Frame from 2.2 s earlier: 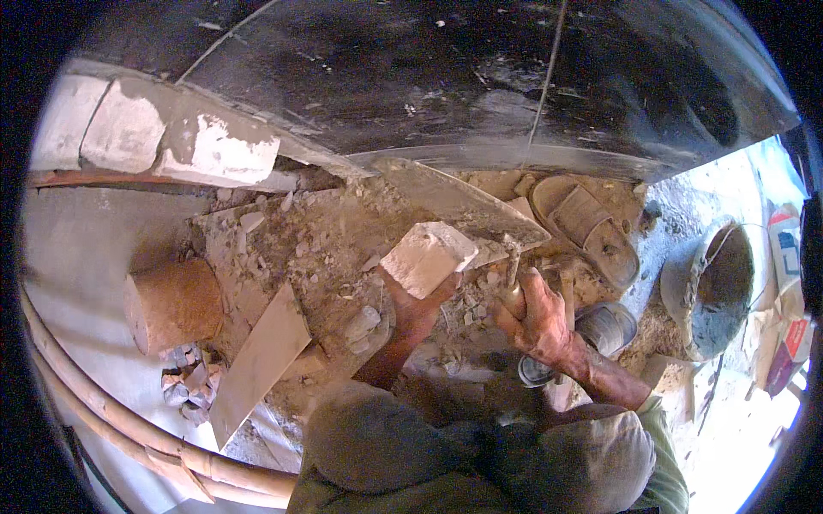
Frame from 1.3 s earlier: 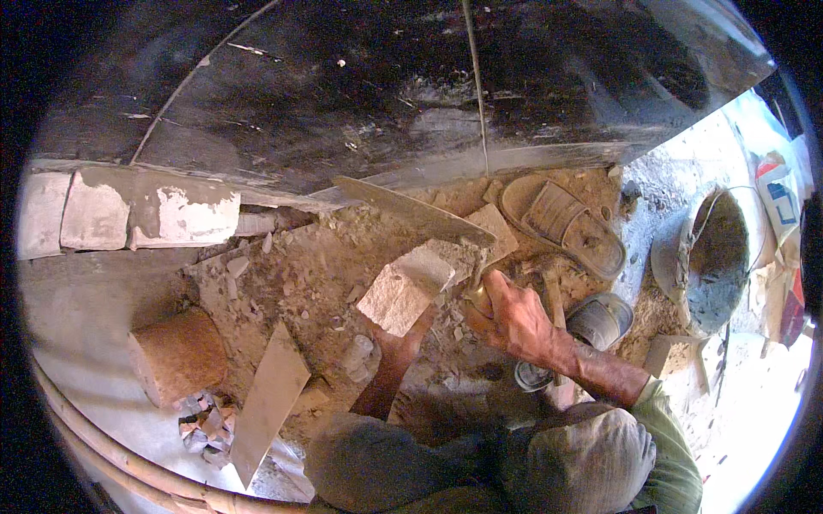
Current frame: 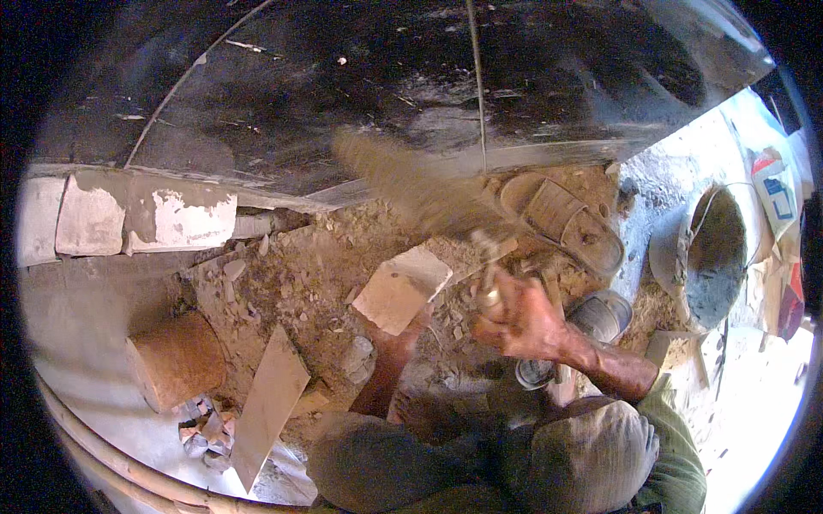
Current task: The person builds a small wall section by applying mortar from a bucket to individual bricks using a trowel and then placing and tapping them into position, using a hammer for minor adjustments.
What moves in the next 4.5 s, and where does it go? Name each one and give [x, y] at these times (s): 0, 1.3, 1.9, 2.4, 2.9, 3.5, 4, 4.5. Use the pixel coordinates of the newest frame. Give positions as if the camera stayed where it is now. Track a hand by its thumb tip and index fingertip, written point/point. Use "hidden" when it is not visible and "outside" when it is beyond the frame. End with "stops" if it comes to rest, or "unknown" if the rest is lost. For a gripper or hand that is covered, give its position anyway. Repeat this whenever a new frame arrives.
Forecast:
pale cut brick: [403, 290] [410, 292] [412, 286] [401, 284] [368, 289] [270, 232] [249, 211] [245, 209]
metal trowel: [424, 193] [435, 249] [450, 247] [459, 232] [430, 247] [501, 235] [492, 241] [494, 249]
left hand: [427, 315]/[392, 285] [414, 309]/[402, 278] [438, 307]/[403, 278] [426, 303]/[385, 273] [393, 308]/[356, 278] [302, 236]/[254, 242] [277, 200]/[230, 221] [274, 198]/[230, 215]
right hand: [481, 322]/[481, 305] [476, 342]/[475, 327] [493, 324]/[490, 312] [504, 308]/[497, 298] [497, 321]/[491, 302] [531, 311]/[538, 293] [527, 313]/[538, 301] [523, 328]/[534, 314]

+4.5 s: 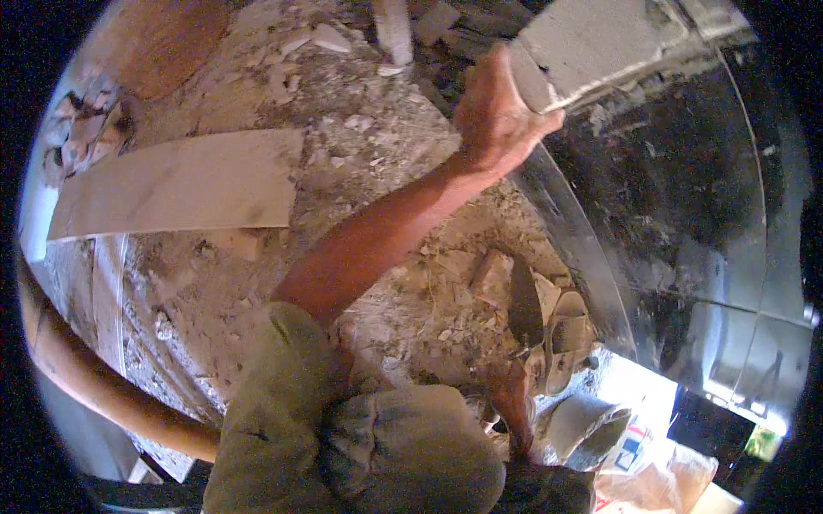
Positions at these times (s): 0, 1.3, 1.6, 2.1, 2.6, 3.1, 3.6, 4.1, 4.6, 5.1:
pale cut brick: [532, 77] [526, 105] [526, 105] [461, 205] [461, 245] [481, 303] [498, 270] [490, 256] [483, 257] [470, 262]
metal trowel: [525, 308] [501, 296] [498, 295] [500, 303] [459, 317] [489, 310] [505, 277] [546, 273] [489, 272] [521, 288]
left hand: [559, 117]/[517, 54] [545, 100]/[501, 43] [545, 103]/[504, 46] [448, 171]/[456, 158] [452, 206]/[460, 212] [496, 253]/[507, 278] [501, 290]/[485, 247] [491, 272]/[476, 223] [476, 264]/[472, 244] [459, 225]/[468, 218]
right hand: [486, 372]/[496, 370] [467, 373]/[483, 352] [464, 371]/[484, 355] [478, 372]/[486, 366] [472, 380]/[492, 368] [483, 381]/[498, 375] [478, 365]/[492, 355] [502, 358]/[522, 350] [496, 342]/[498, 340] [511, 360]/[530, 353]

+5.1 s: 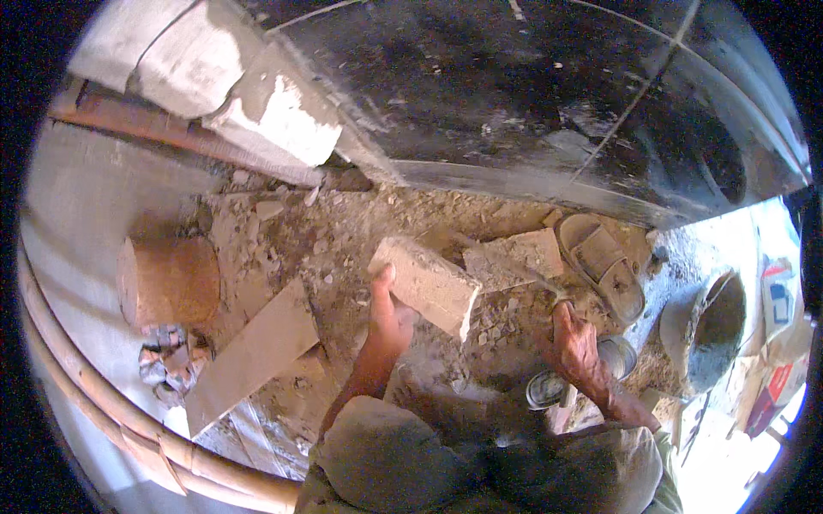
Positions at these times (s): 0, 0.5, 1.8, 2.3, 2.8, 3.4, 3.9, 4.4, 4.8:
pale cut brick: [427, 287] [434, 283] [434, 321] [454, 327] [433, 310] [419, 316] [429, 274] [488, 236] [597, 249]
metal trowel: [508, 263] [490, 329] [543, 252] [521, 283] [537, 274] [560, 261] [734, 332] [697, 343] [696, 348]
left hand: [389, 274]/[406, 257] [408, 270]/[419, 263] [403, 287]/[437, 282] [413, 288]/[447, 277] [383, 274]/[434, 263] [391, 272]/[429, 262] [410, 227]/[436, 224] [477, 170]/[506, 191] [599, 178]/[615, 202]
right hand: [548, 327]/[558, 310] [561, 324]/[560, 312] [577, 312]/[584, 288] [546, 335]/[541, 303] [548, 339]/[559, 320] [584, 336]/[595, 319] [731, 388]/[737, 382] [701, 377]/[705, 373] [709, 385]/[715, 385]

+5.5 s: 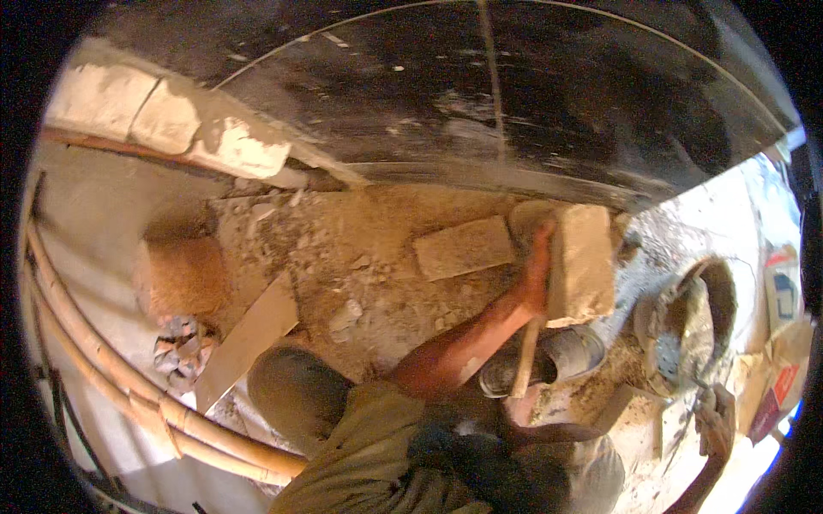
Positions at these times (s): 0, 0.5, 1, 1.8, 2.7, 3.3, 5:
pale cut brick: [580, 265] [561, 249] [573, 265] [568, 278] [553, 250] [552, 253] [588, 277]
metal trowel: [692, 337] [636, 284] [633, 267] [629, 263] [698, 338] [704, 311] [664, 310]
left hand: [548, 218]/[600, 234] [519, 219]/[570, 213] [528, 220]/[576, 221] [535, 216]/[591, 229] [515, 201]/[565, 204] [528, 220]/[560, 207] [559, 236]/[587, 235]
right hand: [703, 409]/[704, 398] [663, 374]/[679, 365] [672, 365]/[688, 334] [693, 336]/[699, 308] [716, 414]/[728, 415] [719, 358]/[722, 355] [692, 399]/[703, 388]

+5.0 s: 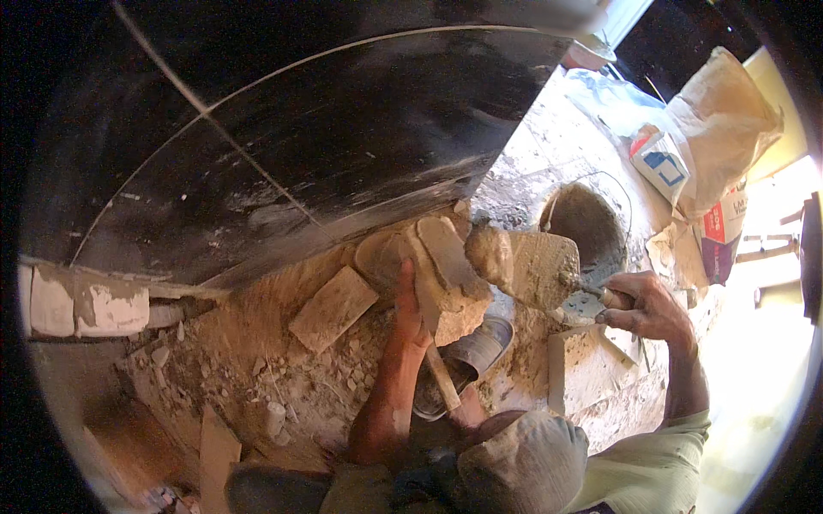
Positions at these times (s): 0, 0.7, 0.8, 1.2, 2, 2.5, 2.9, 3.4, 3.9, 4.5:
pale cut brick: [447, 279] [448, 271] [449, 272] [440, 273] [448, 308] [433, 287] [410, 287] [412, 287] [433, 283] [437, 279]
metal trowel: [532, 266] [526, 272] [526, 253] [499, 292] [507, 254] [566, 231] [589, 233] [572, 270] [569, 279] [600, 263]
left hand: [399, 262]/[428, 244] [408, 249]/[445, 237] [407, 249]/[440, 242] [398, 251]/[444, 241] [413, 285]/[451, 275] [390, 266]/[433, 256] [367, 272]/[412, 254] [370, 274]/[402, 260] [404, 277]/[426, 262] [398, 267]/[421, 250]
right hand: [610, 317]/[616, 301] [608, 288]/[603, 266] [607, 287]/[606, 264] [599, 315]/[595, 291] [609, 271]/[598, 246] [634, 277]/[636, 263] [638, 264]/[640, 261] [610, 290]/[614, 294] [628, 283]/[626, 277] [647, 314]/[649, 308]

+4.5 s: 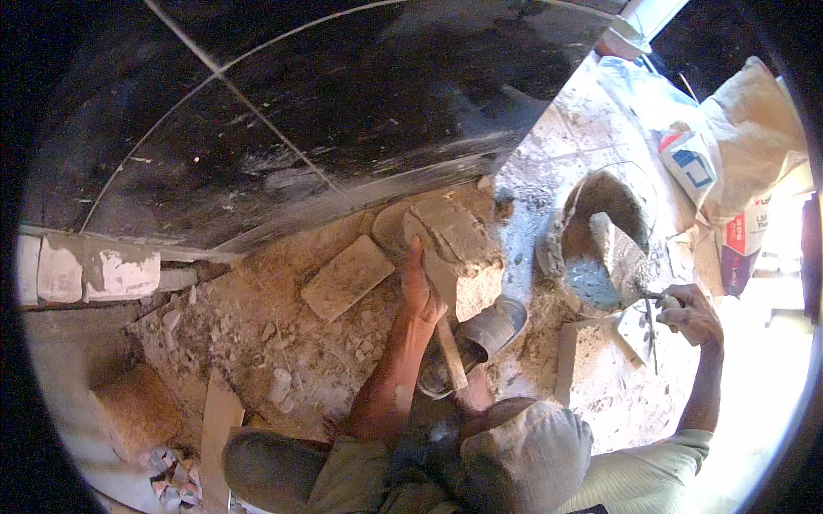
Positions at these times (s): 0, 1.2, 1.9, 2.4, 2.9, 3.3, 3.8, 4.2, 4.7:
metal trowel: [622, 258] [566, 247] [541, 270] [569, 255] [545, 259] [547, 262] [546, 258] [552, 241] [548, 238]
left hand: [414, 241]/[440, 226] [409, 234]/[451, 218] [422, 232]/[451, 226] [410, 228]/[465, 210] [415, 229]/[459, 213] [410, 227]/[460, 211] [419, 224]/[457, 214] stops
right hand: [663, 318]/[666, 312] [628, 307]/[635, 287] [631, 312]/[632, 287] [637, 313]/[643, 290] [628, 306]/[627, 285] [625, 309]/[628, 287] [635, 293]/[634, 276] [645, 286]/[642, 268] [649, 274]/[648, 262]

